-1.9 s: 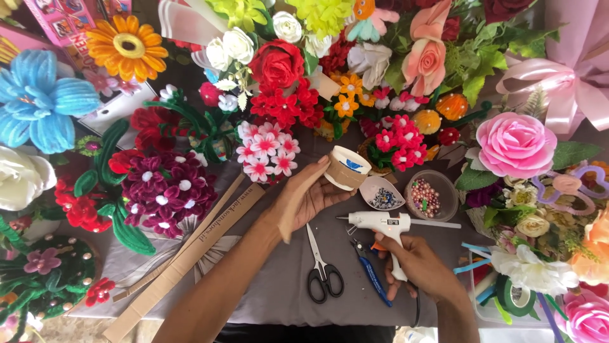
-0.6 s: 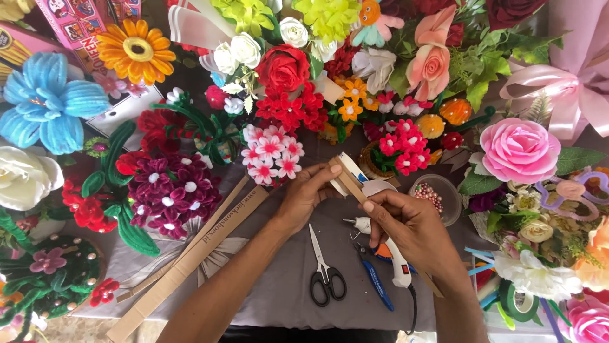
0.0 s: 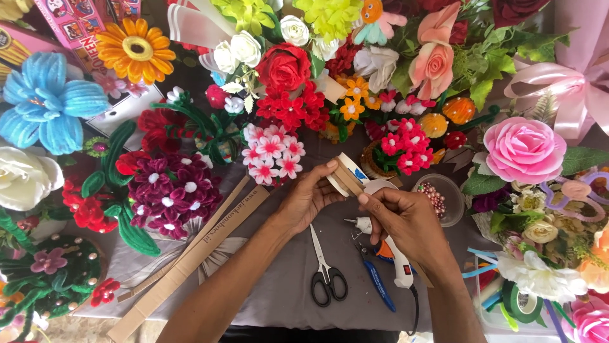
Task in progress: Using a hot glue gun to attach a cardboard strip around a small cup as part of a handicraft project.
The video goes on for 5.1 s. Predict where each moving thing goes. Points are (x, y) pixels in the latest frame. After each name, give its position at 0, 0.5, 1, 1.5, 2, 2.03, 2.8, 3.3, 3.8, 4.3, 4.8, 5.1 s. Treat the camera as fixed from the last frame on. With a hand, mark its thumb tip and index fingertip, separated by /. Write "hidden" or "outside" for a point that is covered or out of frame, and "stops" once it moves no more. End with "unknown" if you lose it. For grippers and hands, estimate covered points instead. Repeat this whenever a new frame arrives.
small white cup wrapped with cardboard strip: (347, 175) (346, 176) (344, 173) (342, 171) (342, 172) (342, 171) (342, 173) (340, 176) (344, 178) (343, 177) (356, 186) (353, 188)
left hand: (337, 162)/(345, 170) (331, 157)/(345, 174) (326, 153)/(344, 177) (323, 153)/(344, 180) (323, 154)/(345, 181) (322, 154)/(345, 181) (321, 156)/(347, 183) (318, 159)/(349, 180) (321, 161)/(350, 180) (318, 158)/(350, 180) (330, 164)/(355, 177) (363, 202)/(359, 186)
right hand: (361, 200)/(362, 219) (365, 197)/(363, 221) (365, 192)/(365, 213) (365, 188)/(362, 201) (363, 188)/(362, 195) (364, 188)/(361, 195) (364, 190)/(361, 200) (362, 196)/(362, 200) (365, 197)/(361, 201) (364, 197)/(372, 168) (383, 204)/(376, 182) (378, 203)/(370, 186)

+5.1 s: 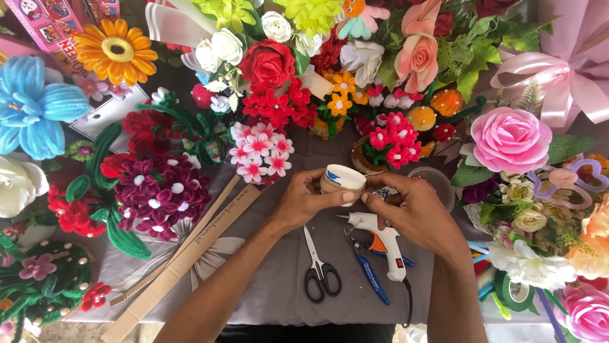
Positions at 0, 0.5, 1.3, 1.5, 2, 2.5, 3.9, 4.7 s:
small white cup wrapped with cardboard strip: (343, 184) (337, 181) (332, 175) (330, 175) (330, 172) (333, 179) (333, 183) (336, 185)
black-handled scissors: (317, 266) (317, 266) (317, 266) (314, 269) (396, 265) (364, 217) stops
short cardboard strip piece: hidden hidden (395, 175) (393, 161) (386, 149) (390, 161) (382, 161) (401, 149)
left hand: (353, 197)/(349, 181) (352, 207)/(342, 162) (347, 191)/(342, 168) (339, 180)/(343, 166) (332, 171)/(343, 171) (339, 178)/(348, 180) (343, 182)/(346, 190) (345, 190)/(350, 181)
right hand: (367, 198)/(359, 181) (361, 206)/(362, 182) (317, 292)/(337, 284) (319, 292)/(335, 283) (394, 288)/(396, 276) (361, 239)/(378, 238) stops

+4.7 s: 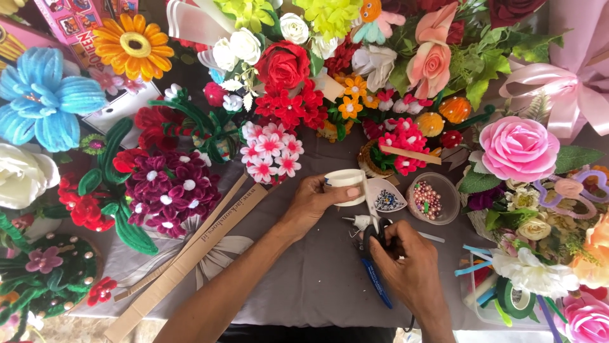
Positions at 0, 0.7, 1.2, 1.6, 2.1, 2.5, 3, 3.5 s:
small white cup wrapped with cardboard strip: (345, 188) (331, 181) (340, 181) (341, 183) (340, 185) (340, 182) stops
black-handled scissors: (374, 220) (338, 264) (333, 260) stops
short cardboard strip piece: (410, 154) (410, 154) (410, 154) (422, 154) (242, 217) hidden hidden hidden
bunch of long cardboard strips: (190, 255) (190, 255) (190, 255) (190, 255) (190, 255) (189, 260) (198, 267) (220, 279)
left hand: (355, 193)/(359, 184) (340, 186)/(342, 169) (358, 203)/(338, 158) (355, 204)/(341, 167) (353, 205)/(340, 167) (352, 203)/(336, 159) (351, 201)/(336, 163) (351, 194)/(342, 168)
right hand: (371, 240)/(387, 245) (336, 285)/(359, 286) (394, 170)/(407, 151) (393, 150)/(389, 145) (208, 258)/(214, 253) (201, 254)/(162, 235) (205, 256)/(195, 252) (172, 318)/(189, 316)

